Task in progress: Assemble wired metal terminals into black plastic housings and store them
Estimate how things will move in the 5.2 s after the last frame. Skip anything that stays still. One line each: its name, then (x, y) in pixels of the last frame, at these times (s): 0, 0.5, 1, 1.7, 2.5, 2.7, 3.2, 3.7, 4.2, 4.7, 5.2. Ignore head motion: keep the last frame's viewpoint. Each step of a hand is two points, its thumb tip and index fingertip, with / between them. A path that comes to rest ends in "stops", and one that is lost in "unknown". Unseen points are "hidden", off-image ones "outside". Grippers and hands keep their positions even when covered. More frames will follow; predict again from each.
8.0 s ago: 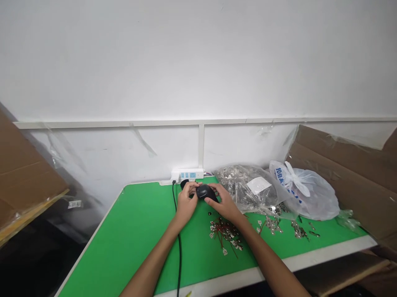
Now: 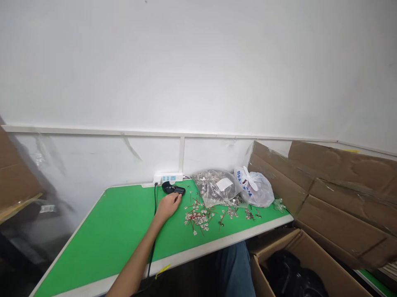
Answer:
black plastic housing: (173, 189) (173, 189) (172, 190) (166, 191) (166, 187) (166, 187) (171, 182) (170, 173) (170, 173) (173, 187) (165, 188)
black plastic housing: hidden (253, 225) (190, 185) (187, 191) (193, 177) (189, 180) (185, 179) (178, 185) (185, 179) stops
black plastic housing: hidden (242, 213) (178, 172) (177, 178) (180, 171) stops
left hand: (181, 196)/(180, 201) (178, 193)/(177, 201) (179, 197)/(182, 193) (175, 195)/(174, 192) (185, 182)/(186, 182) (183, 183)/(182, 183) (175, 181)/(172, 177) (171, 181)/(179, 187) (157, 176)/(159, 179) (179, 189)/(176, 187) (172, 184)/(174, 177)

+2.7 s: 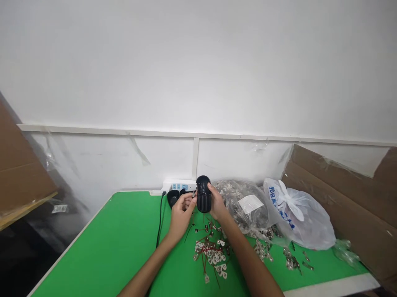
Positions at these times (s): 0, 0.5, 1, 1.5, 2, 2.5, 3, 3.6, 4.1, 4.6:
black plastic housing: (174, 200) (177, 201) (166, 202) (166, 202) (180, 205) (175, 198) stops
black plastic housing: (203, 194) (199, 191) (188, 200) (198, 191) (197, 190) (197, 191) (196, 200) (189, 194) (196, 199) (193, 196)
left hand: (195, 198)/(195, 196) (184, 194)/(182, 188) (181, 192)/(189, 201) (164, 184)/(167, 189) (189, 204)/(186, 201) (180, 198)/(185, 188) (186, 206)/(196, 199) (180, 203)/(185, 193) (187, 205)/(194, 198) (186, 205)/(192, 198)
right hand: (207, 183)/(199, 189) (202, 187)/(199, 182) (188, 212)/(191, 186) (204, 182)/(195, 192) (202, 186)/(192, 191) (202, 185)/(196, 190) (202, 188)/(198, 201) (205, 235)/(203, 231) (208, 233)/(204, 235) (206, 234)/(206, 237)

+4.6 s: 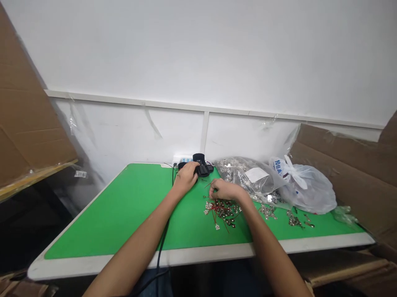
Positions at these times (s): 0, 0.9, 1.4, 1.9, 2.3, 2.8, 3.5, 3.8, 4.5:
black plastic housing: (200, 165) (211, 172) stops
wired metal terminal: (209, 185) (216, 164) (212, 168) stops
left hand: (194, 172)/(200, 166) (203, 176)/(209, 170) stops
right hand: (213, 198)/(212, 201) (219, 166)/(217, 164) (213, 169)/(213, 166) (211, 170)/(212, 167) (212, 169)/(213, 166) (212, 170)/(212, 168) stops

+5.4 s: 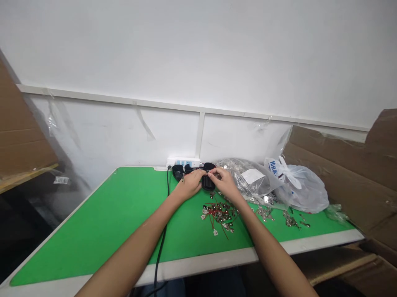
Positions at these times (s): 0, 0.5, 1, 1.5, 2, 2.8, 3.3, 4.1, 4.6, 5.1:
right hand: (209, 173)/(209, 176) (208, 174)/(209, 177) (208, 175)/(209, 177) (213, 181)/(209, 170) (210, 175)/(208, 172) (207, 177)/(206, 177) (213, 168)/(210, 169) (207, 174)/(205, 173) stops

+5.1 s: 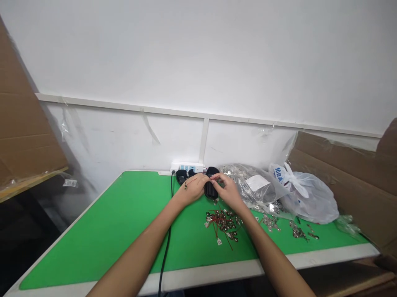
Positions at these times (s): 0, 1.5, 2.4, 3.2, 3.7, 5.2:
left hand: (203, 183)/(211, 181) (202, 184)/(211, 184) (208, 186)/(211, 186) (206, 181)/(211, 173) (206, 173)/(211, 172) (206, 175)/(211, 177)

